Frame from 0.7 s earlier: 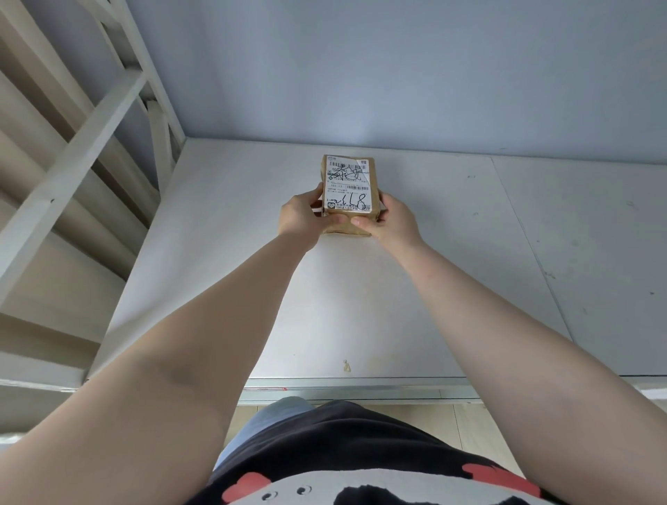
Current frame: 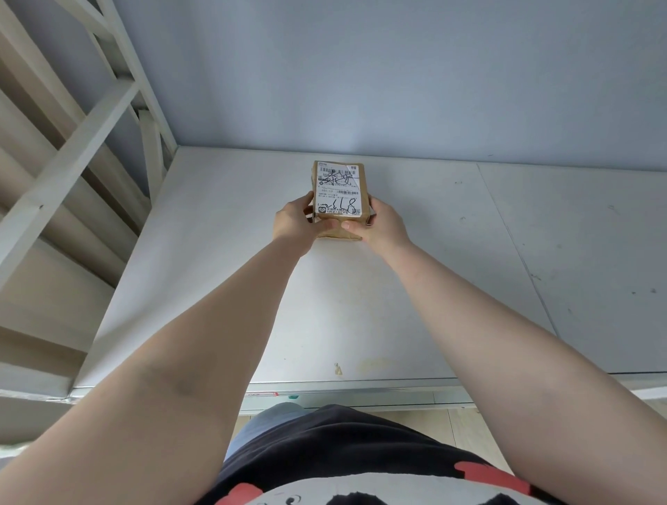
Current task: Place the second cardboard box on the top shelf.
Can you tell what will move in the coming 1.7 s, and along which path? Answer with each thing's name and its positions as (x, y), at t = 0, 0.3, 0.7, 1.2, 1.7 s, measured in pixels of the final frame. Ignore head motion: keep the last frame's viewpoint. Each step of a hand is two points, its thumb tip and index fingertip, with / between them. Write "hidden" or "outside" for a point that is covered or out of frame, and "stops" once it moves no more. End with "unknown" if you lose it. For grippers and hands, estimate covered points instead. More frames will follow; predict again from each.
left hand: (339, 222)/(320, 192) (340, 220)/(323, 193) (337, 221)/(325, 203) (336, 222)/(324, 208) (339, 221)/(319, 205)
right hand: (340, 229)/(351, 200) (340, 228)/(351, 199) (340, 226)/(351, 198) (342, 224)/(355, 199) (341, 226)/(364, 197)

